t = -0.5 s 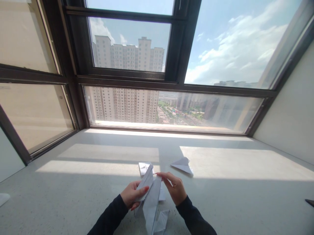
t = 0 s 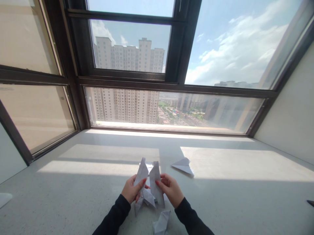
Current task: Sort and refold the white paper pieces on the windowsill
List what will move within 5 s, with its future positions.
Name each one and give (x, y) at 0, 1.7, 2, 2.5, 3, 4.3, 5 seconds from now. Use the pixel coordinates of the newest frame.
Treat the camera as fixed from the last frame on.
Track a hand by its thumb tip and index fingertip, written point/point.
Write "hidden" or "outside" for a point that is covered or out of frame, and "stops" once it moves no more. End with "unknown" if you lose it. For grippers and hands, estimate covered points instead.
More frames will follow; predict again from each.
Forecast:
white paper airplane: (142, 174) (135, 217) (177, 186) (183, 177) (184, 177) (187, 176) (187, 176)
white paper airplane: (156, 183) (136, 218) (177, 189) (184, 181) (185, 181) (189, 181) (189, 181)
white folded paper square: (146, 170) (146, 170) (146, 170) (146, 170) (147, 169) (136, 172) (147, 183)
white folded paper square: hidden hidden hidden hidden hidden (161, 171) (156, 179)
left hand: (145, 179)/(146, 180) (131, 223)/(127, 220) (145, 190)/(139, 196) (138, 173)/(138, 181) (143, 167)/(139, 173) (136, 170)/(134, 166) (144, 189)/(148, 172)
right hand: (157, 181)/(155, 182) (135, 221)/(139, 217) (176, 189)/(181, 191) (190, 179)/(193, 179) (192, 178)/(198, 171) (169, 173)/(168, 170) (164, 176)/(164, 177)

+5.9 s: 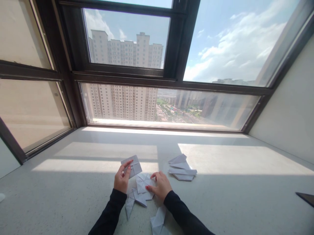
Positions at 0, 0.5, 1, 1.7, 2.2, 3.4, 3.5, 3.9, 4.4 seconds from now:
white folded paper square: (132, 166) (131, 167) (134, 169) (147, 173) (143, 175) (161, 178) (172, 180) (192, 193) (193, 193)
white folded paper square: (132, 166) (131, 167) (134, 169) (147, 173) (144, 175) (161, 178) (172, 180) (191, 193) hidden
white paper square with flap: (144, 183) (145, 183) (156, 177) (144, 175) (144, 175) (161, 179) (172, 180) (192, 192) (193, 192)
white V-shaped origami piece: (134, 200) (134, 200) (134, 200) (134, 200) (134, 200) (134, 200) (134, 200) (137, 202) (141, 194)
left hand: (131, 167)/(132, 162) (132, 168)/(131, 162) (133, 171)/(135, 164) (139, 174)/(145, 169) (141, 172)/(133, 158) (156, 184)/(158, 174) (157, 187)/(158, 171) (139, 181)/(143, 176) (148, 189)/(142, 185)
right hand: (148, 187)/(152, 181) (143, 189)/(147, 175) (157, 175)/(159, 174) (160, 185)/(147, 176) (158, 187)/(148, 172) (162, 178)/(160, 178) (173, 181)/(170, 179) (195, 192)/(196, 194) (177, 186)/(175, 180)

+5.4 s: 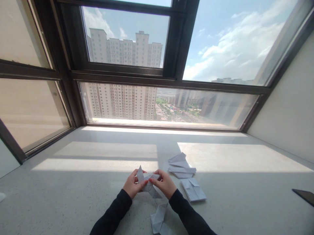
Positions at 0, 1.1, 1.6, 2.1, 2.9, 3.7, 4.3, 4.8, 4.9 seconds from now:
white V-shaped origami piece: (146, 179) (148, 175) (149, 182) (151, 178) (141, 169) (148, 177) (152, 182) (151, 178) (151, 181)
white V-shaped origami piece: (153, 189) (148, 177) (149, 182) (151, 178) (141, 169) (149, 177) (153, 182) (151, 178) (151, 181)
white winged origami piece: (159, 219) (159, 219) (159, 219) (159, 219) (158, 219) (159, 185) (154, 186) (152, 179) (152, 181)
left hand: (149, 181)/(144, 174) (147, 179)/(148, 173) (148, 188)/(150, 185) (151, 183)/(152, 180) (143, 173)/(144, 175) (152, 184)/(153, 186) (156, 194)/(158, 195) (152, 184)/(154, 183) (154, 188)/(154, 185)
right hand: (149, 181)/(153, 178) (150, 180)/(149, 163) (152, 184)/(153, 187) (153, 182)/(155, 184) (160, 225)/(160, 203) (156, 178)/(157, 177) (151, 181)/(151, 181) (153, 179)/(153, 173) (155, 180)/(155, 181)

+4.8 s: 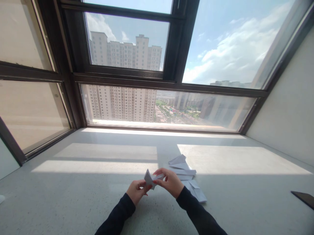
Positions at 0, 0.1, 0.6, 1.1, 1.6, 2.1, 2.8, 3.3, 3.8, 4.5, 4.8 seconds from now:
white V-shaped origami piece: (152, 180) (152, 182) (157, 192) (200, 214) (200, 214) (203, 214) stops
white V-shaped origami piece: (152, 180) (152, 182) (156, 192) (200, 214) (200, 214) hidden hidden hidden hidden hidden hidden
white winged origami piece: (153, 181) (152, 183) (157, 193) (200, 214) (200, 214) (203, 214) stops
left hand: (153, 185)/(155, 185) (155, 189)/(155, 187) (161, 200)/(157, 197) (160, 198)/(159, 195) (158, 195)/(158, 194) (145, 182)/(141, 195) (141, 189)/(140, 199) stops
right hand: (154, 181)/(154, 174) (155, 182)/(156, 183) (157, 199)/(160, 189) (208, 221)/(202, 199) (210, 215)/(204, 191) (142, 197)/(144, 201) (141, 205)/(142, 205) stops

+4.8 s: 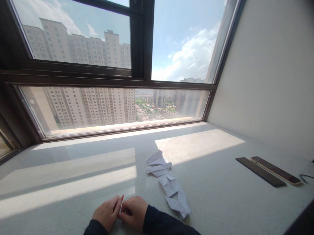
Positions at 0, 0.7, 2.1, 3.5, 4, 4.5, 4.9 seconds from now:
left hand: (120, 199)/(119, 211) (120, 198)/(120, 211) (121, 198)/(120, 211) (121, 198)/(120, 211) (121, 198)/(120, 211) (121, 198)/(120, 212) (128, 196)/(128, 207)
right hand: (121, 219)/(122, 220) (121, 218)/(122, 219) (121, 218)/(122, 219) (122, 218)/(122, 218) (121, 218)/(122, 219) (122, 218)/(123, 219) (135, 183)/(134, 184)

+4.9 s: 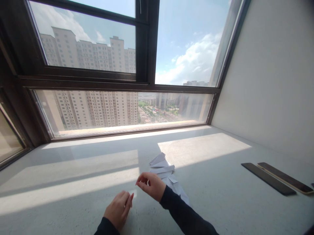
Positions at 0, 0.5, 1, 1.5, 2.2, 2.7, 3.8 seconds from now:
white paper airplane: (163, 170) (159, 165) (138, 181) (143, 185) hidden hidden hidden
white paper airplane: (165, 175) (158, 173) (135, 191) (144, 200) (138, 204) (142, 212) (141, 214)
white paper square with flap: (172, 183) (166, 183) (118, 178) hidden hidden hidden hidden
white V-shaped origami piece: (184, 196) (184, 211) hidden hidden hidden hidden hidden
left hand: (131, 196)/(131, 208) (181, 209)/(181, 198) (110, 196)/(116, 185) (130, 190)/(127, 180) (130, 190)/(125, 178) (126, 204)/(132, 184) (118, 194)/(122, 183)
right hand: (138, 184)/(137, 185) (160, 168)/(158, 162) (136, 182)/(134, 174) (151, 184)/(150, 176) (143, 194)/(141, 171) (147, 175)/(145, 170) (138, 196)/(137, 180)

